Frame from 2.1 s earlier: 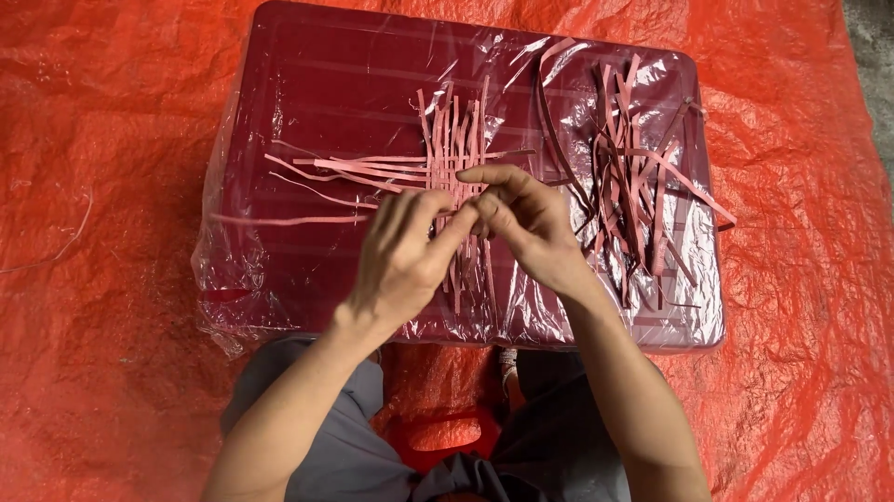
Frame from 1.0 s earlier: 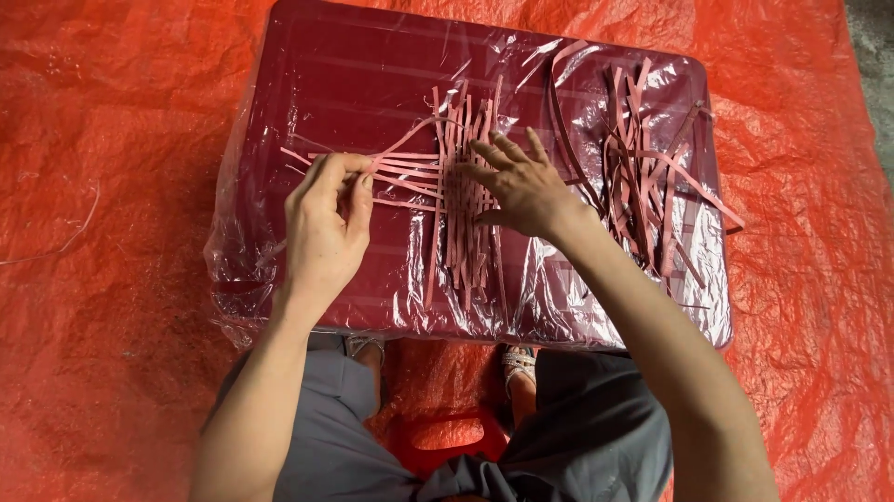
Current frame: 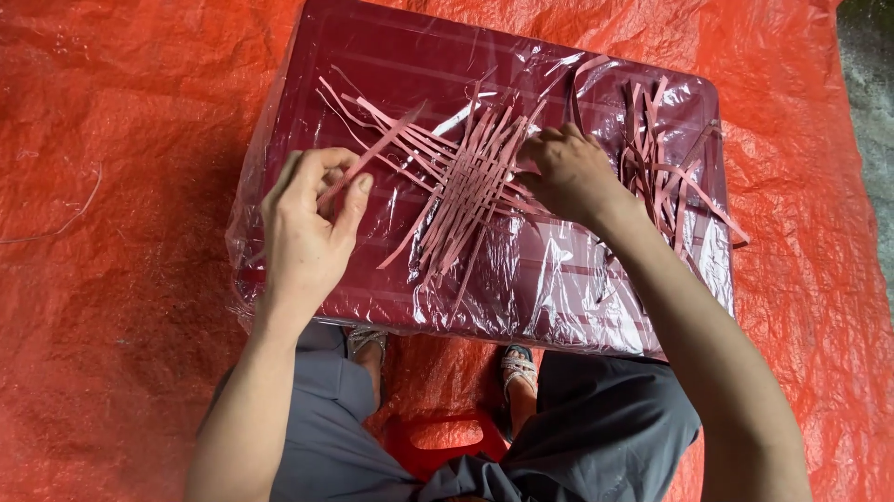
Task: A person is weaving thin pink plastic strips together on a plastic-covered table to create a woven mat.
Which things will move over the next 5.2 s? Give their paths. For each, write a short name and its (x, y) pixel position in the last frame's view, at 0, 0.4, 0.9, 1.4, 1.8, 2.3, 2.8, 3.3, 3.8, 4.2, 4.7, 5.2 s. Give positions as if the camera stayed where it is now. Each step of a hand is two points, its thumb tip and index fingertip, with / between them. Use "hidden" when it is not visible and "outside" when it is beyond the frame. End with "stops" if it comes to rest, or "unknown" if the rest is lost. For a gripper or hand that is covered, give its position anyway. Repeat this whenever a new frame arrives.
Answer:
woven mat of pink strips: (468, 183) (467, 183) (474, 178) (476, 184) (499, 213) (498, 228) (492, 224) (478, 216) stops
thin pink plastic strip: (339, 183) (381, 210) (404, 196) (409, 198) (414, 191) (364, 190) (346, 191) (365, 192) (472, 274) (473, 252) (477, 239) (475, 242)
left hand: (360, 178)/(353, 165) (400, 216)/(394, 208) (412, 201)/(412, 199) (428, 204)/(430, 198) (427, 202)/(435, 191) (375, 196)/(377, 173) (360, 189)/(359, 165) (373, 206)/(382, 190) (471, 274)/(471, 260) (472, 264)/(462, 246) (471, 256)/(464, 246) (466, 258)/(470, 234)
right hand: (523, 179)/(526, 162) (497, 198)/(500, 168) (532, 180)/(533, 171) (534, 184)/(524, 181) (560, 227)/(555, 235) (554, 275)/(561, 235) (466, 280)/(451, 259) (499, 222)/(503, 199) (537, 260)/(527, 226) (532, 243)/(527, 226) (530, 243)/(533, 234) (533, 245)/(533, 238)

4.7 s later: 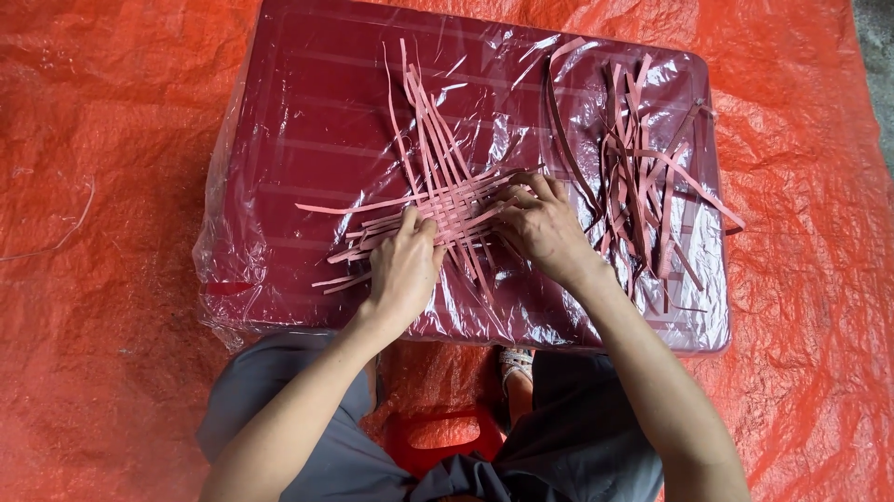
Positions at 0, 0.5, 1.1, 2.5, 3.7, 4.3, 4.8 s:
thin pink plastic strip: (444, 236) (443, 238) (450, 234) (472, 107) (472, 85) (494, 124) (512, 129)
left hand: (438, 253)/(432, 243) (434, 256)/(437, 230) (432, 263)/(435, 217) (434, 154)/(449, 154) (454, 113)/(453, 122) (414, 170)/(424, 168) (426, 160)/(438, 155)
right hand: (504, 236)/(507, 227) (504, 239)/(504, 231) (478, 245)/(466, 203) (464, 210)/(473, 170) (437, 221)/(448, 171) (513, 115)/(505, 130) (483, 137)/(477, 139)

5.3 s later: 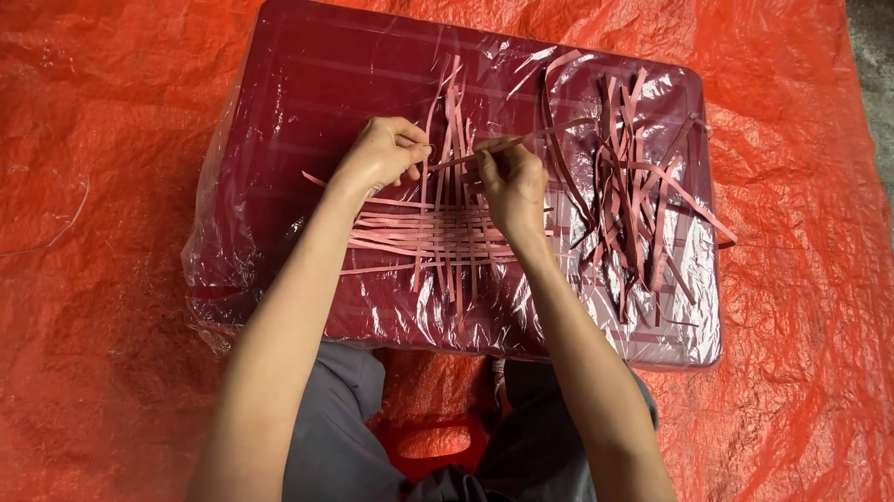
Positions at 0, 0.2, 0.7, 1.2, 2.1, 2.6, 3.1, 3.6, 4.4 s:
thin pink plastic strip: (511, 142) (507, 147) (503, 148) (499, 155) (479, 238) (491, 226) (486, 187) (477, 178) (501, 219)
left hand: (423, 151)/(423, 141) (415, 152)/(416, 143) (431, 203)/(443, 188) (409, 214)/(435, 184) (413, 204)/(439, 189) (426, 205)/(439, 200) (424, 201)/(439, 192) (420, 200)/(439, 195) (417, 194)/(436, 202)
right hand: (485, 156)/(479, 152) (479, 158)/(468, 154) (472, 162)/(465, 163) (474, 167)/(461, 158) (447, 188)/(440, 173) (449, 176)/(448, 162) (445, 167)/(453, 161) (445, 161)/(456, 138) (467, 136)/(470, 137)

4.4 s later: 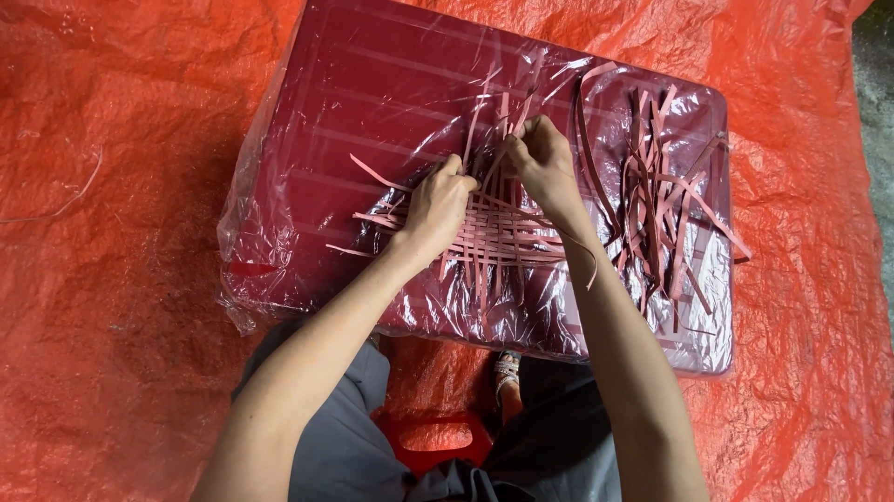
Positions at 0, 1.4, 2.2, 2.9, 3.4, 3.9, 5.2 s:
woven mat of pink strips: (481, 229) (480, 238) (478, 241) (478, 244) (471, 245) (466, 241) (463, 240)
thin pink plastic strip: (538, 220) (533, 207) (534, 212) (532, 208) (546, 203) (507, 220) (507, 201)
left hand: (459, 190)/(475, 200) (466, 184)/(475, 186) (464, 184)/(480, 185) (478, 185)/(475, 193) (463, 217)/(474, 209) (456, 220)/(469, 211) (426, 193)/(432, 203)
right hand: (513, 138)/(514, 139) (516, 202)/(518, 192) (505, 229)/(518, 200) (527, 205)/(515, 195) (509, 231)/(516, 180) (454, 293)/(468, 247) (469, 288)/(464, 243)

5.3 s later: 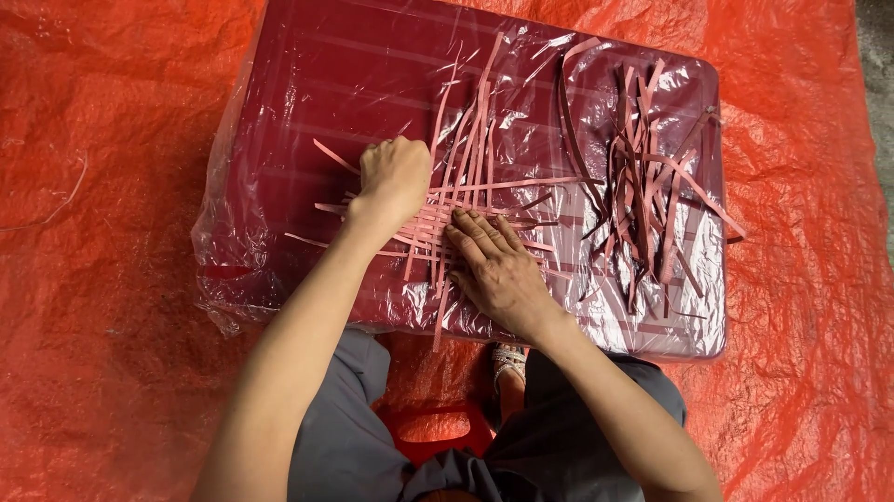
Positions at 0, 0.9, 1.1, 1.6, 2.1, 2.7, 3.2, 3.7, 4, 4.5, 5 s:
thin pink plastic strip: (492, 185) (492, 187) (490, 187) (490, 191) (488, 193) (454, 189) (439, 186) (445, 187) (444, 187) stops
left hand: (411, 179)/(417, 186) (410, 179)/(412, 185) (411, 177)/(412, 182) (405, 185)/(418, 169) (402, 179)/(408, 175) (383, 170)/(394, 167) (356, 172)/(374, 169) (425, 209)/(445, 195) (408, 211)/(437, 189) (422, 208)/(436, 200) (424, 213)/(437, 200)
right hand: (453, 276)/(445, 233) (431, 244)/(453, 197) stops

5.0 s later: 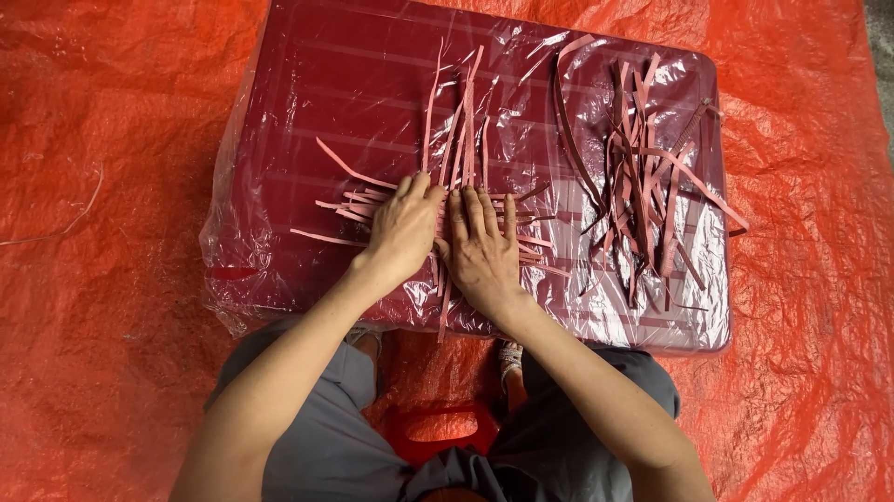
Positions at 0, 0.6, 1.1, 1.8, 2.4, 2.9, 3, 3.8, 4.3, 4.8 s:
left hand: (424, 213)/(437, 199) (421, 225)/(457, 199) (416, 234)/(455, 215) (421, 244)/(455, 218) (423, 246)/(454, 217) (423, 245)/(454, 215) (422, 244)/(455, 208) (418, 248)/(456, 207) (421, 251)/(467, 212) (414, 256)/(469, 211)
right hand: (434, 243)/(453, 199) (531, 171)/(537, 138) (466, 150)/(472, 135) (464, 153)/(473, 142) (476, 148)/(474, 136) (482, 158)/(472, 146) (478, 159)/(468, 146) (482, 145)/(465, 123) (474, 130)/(475, 89) (488, 128)/(476, 111)

